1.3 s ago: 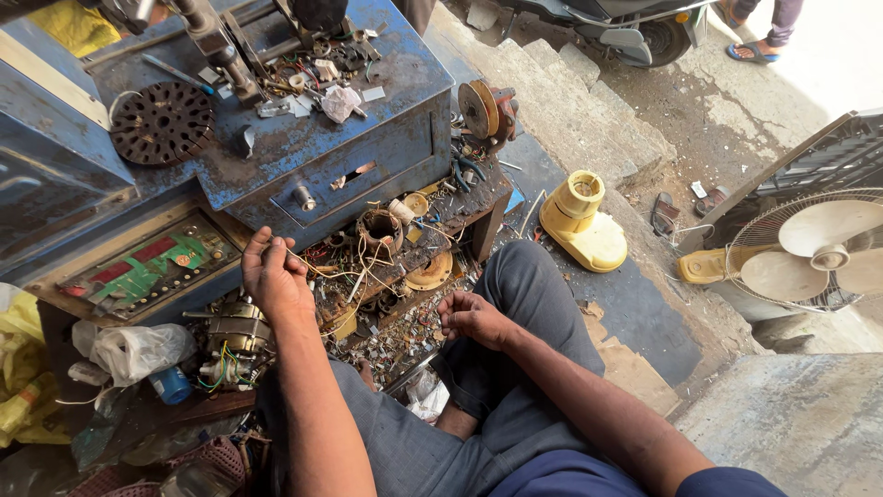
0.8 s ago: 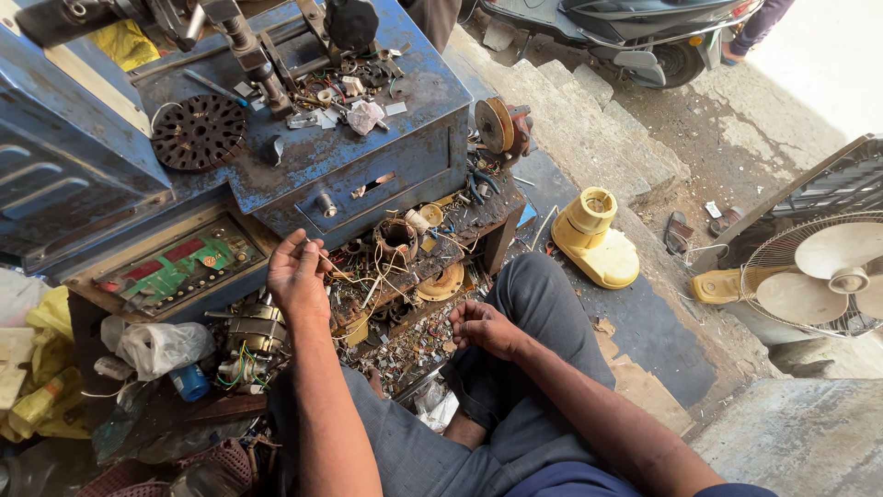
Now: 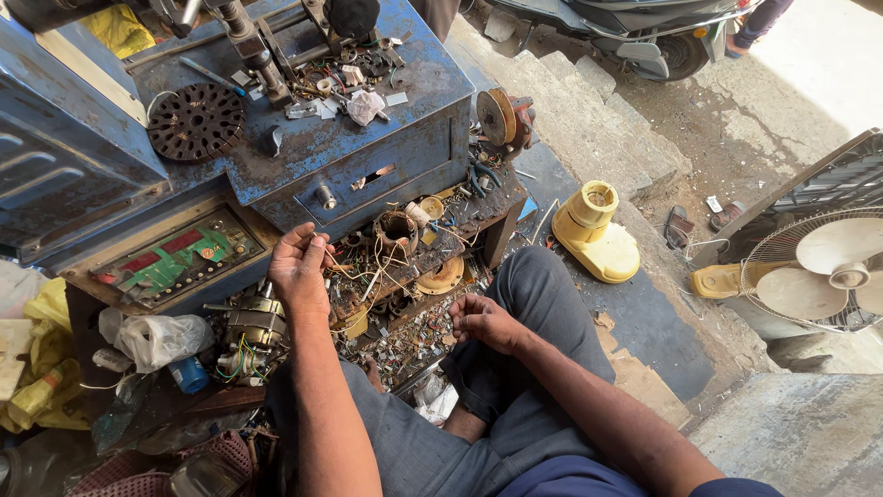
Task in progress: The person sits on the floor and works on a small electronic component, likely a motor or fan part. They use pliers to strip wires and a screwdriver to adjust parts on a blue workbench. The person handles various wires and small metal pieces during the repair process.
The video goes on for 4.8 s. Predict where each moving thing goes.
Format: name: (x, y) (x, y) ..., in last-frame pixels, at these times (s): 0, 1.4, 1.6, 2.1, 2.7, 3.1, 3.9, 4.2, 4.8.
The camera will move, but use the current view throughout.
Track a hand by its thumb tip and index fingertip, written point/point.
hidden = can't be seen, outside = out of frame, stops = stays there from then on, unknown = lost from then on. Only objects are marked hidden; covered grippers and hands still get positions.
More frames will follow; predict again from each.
thin wire piece: (330, 257) (341, 267) (342, 264) (348, 260) (406, 267) (454, 314) (458, 302) (454, 307) (457, 313)
left hand: (321, 238)/(310, 226) (335, 242)/(333, 238) (337, 241)/(336, 237) (344, 245)/(340, 238) (397, 273)/(397, 268) (448, 312)/(453, 312) (453, 309)/(448, 308) (449, 311)/(447, 310) (450, 318)/(450, 317)
right hand: (458, 325)/(453, 313) (456, 325)/(452, 313) (457, 325)/(452, 313) (456, 324)/(452, 313) (457, 324)/(452, 312) (459, 316)/(452, 312) (463, 304)/(460, 310) (458, 313)/(456, 313) (466, 318)/(463, 318)

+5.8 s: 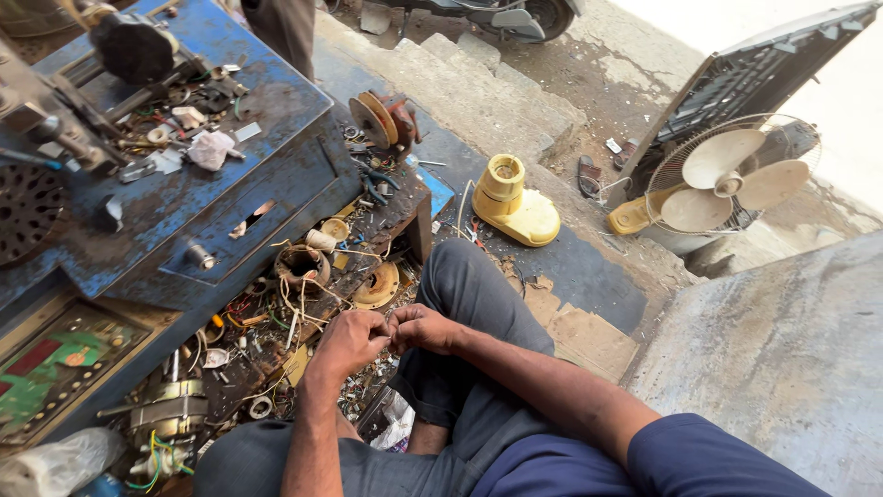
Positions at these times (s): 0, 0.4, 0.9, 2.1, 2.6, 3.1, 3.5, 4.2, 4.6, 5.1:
thin wire piece: (389, 329) (381, 326) (390, 330) (387, 336) (386, 338) (368, 329) (381, 335) hidden hidden (352, 327)
left hand: (386, 335)/(385, 331) (374, 337)/(370, 335) (391, 343)/(384, 334) (373, 349)/(371, 349) (374, 344)/(376, 345) (354, 340)/(353, 345) (371, 346)/(365, 345) (341, 332)/(334, 324) (329, 320)/(324, 319) (350, 327)/(345, 327)
right hand: (396, 337)/(393, 336) (399, 332)/(395, 332) (397, 340)/(396, 341) (394, 341)/(387, 339) (393, 344)/(389, 342) (394, 340)/(391, 341) (390, 340)/(389, 342) (481, 143)/(532, 91) (473, 275)/(471, 260) (457, 381)/(477, 378)

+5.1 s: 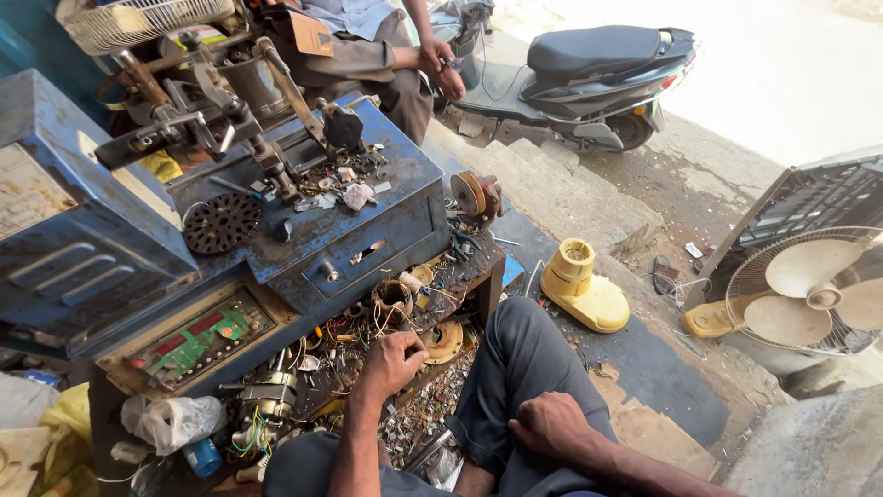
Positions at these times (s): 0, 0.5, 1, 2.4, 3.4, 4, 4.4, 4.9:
thin wire piece: (426, 353) (428, 351) (430, 343) (407, 328) (325, 326) (321, 311) (319, 303) (316, 294)
left hand: (425, 353)/(420, 353) (425, 350)/(416, 351) (427, 345)/(420, 345) (403, 334)/(402, 328) (323, 323)/(320, 319) (319, 309)/(314, 311) unknown
right hand: (512, 426)/(531, 428) (513, 424)/(532, 429) (510, 428)/(529, 433) (504, 427)/(516, 427) (474, 477)/(475, 464) (472, 480)/(476, 469) stops

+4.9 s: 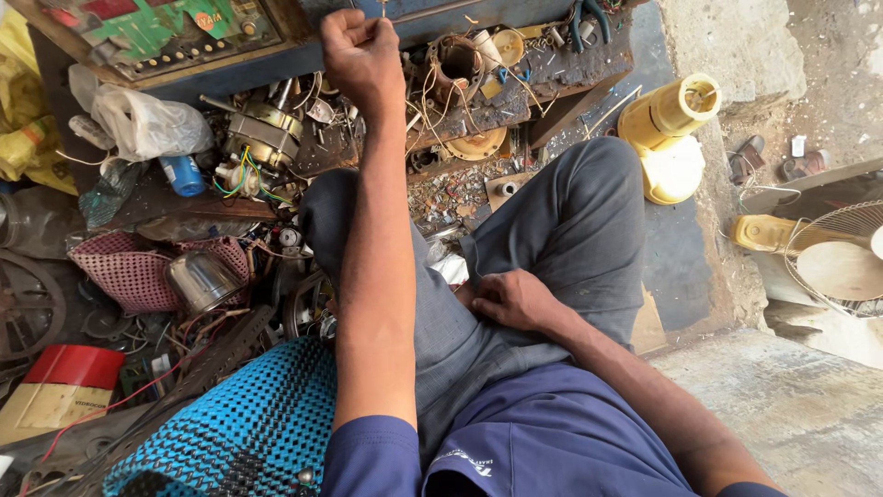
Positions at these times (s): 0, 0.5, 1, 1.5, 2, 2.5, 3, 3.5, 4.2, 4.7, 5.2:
thin wire piece: (384, 11) (390, 10) (389, 18) (395, 16) (355, 42) (330, 34) hidden hidden hidden (381, 157) (376, 140)
left hand: (383, 20)/(361, 16) (394, 18)/(367, 7) (391, 36)/(369, 21) (396, 31)/(379, 17) (349, 48)/(348, 26) (335, 45)/(324, 29) (335, 57)/(325, 43) (240, 208)/(239, 183) (230, 263)/(225, 236) (371, 170)/(365, 159) (427, 176)/(426, 168)
right hand: (477, 305)/(483, 298) (476, 306)/(481, 298) (480, 305)/(483, 294) (475, 305)/(478, 297) (478, 302)/(480, 292) (477, 304)/(479, 296) (486, 304)/(488, 295) (664, 248)/(650, 234) (640, 342)/(607, 290) (349, 35)/outside outside

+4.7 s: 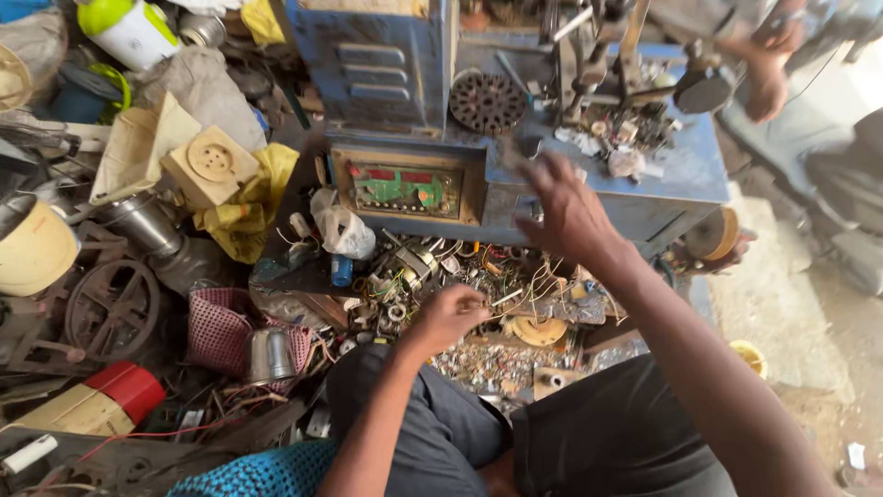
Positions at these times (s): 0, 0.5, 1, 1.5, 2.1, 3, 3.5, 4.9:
thin wire piece: (494, 309) (497, 296) (500, 283) (503, 269) (507, 267) (513, 264) (495, 275) hidden
small dark sandpaper scrap: (531, 146) (529, 114) (513, 200) (518, 250) (515, 255) (511, 262) (505, 268) hidden
left hand: (485, 316)/(480, 306) (510, 334)/(510, 327) (506, 284)/(507, 267) (501, 279)/(501, 269) (505, 280)/(511, 269) (511, 271)/(509, 262) (499, 282)/(499, 266) (458, 260)/(462, 253)
right hand: (520, 232)/(522, 169) (511, 181)/(536, 135) (522, 226)/(529, 221) (519, 282)/(521, 271) (512, 287)/(507, 282) (517, 273)/(519, 265) (512, 284)/(513, 271) (533, 264)/(532, 257)

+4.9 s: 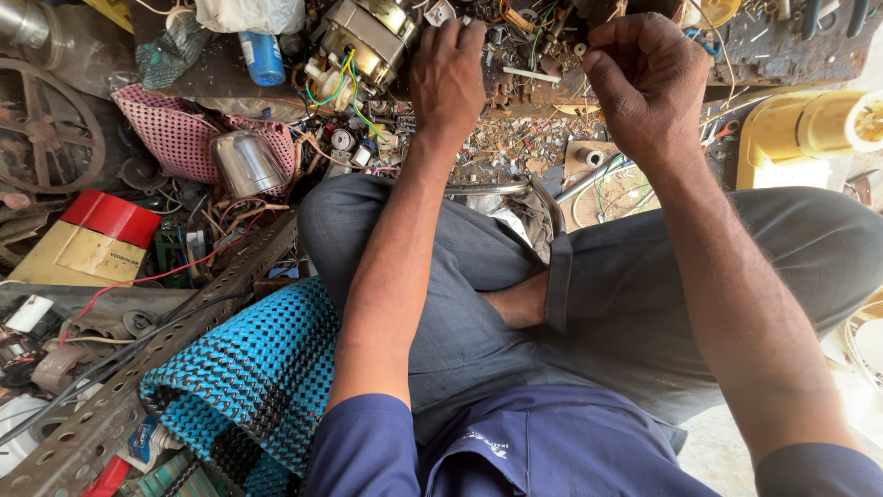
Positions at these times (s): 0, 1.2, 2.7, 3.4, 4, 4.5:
left hand: (471, 46)/(476, 32) (491, 66)/(479, 44) (461, 15)/outside (438, 5)/outside (522, 55)/(521, 41) (520, 58)/(513, 69)
right hand: (598, 56)/(598, 43) (598, 55)/(598, 48) (595, 64)/(595, 50) (602, 56)/(606, 37) (612, 40)/(611, 35) (629, 31)/(626, 32)

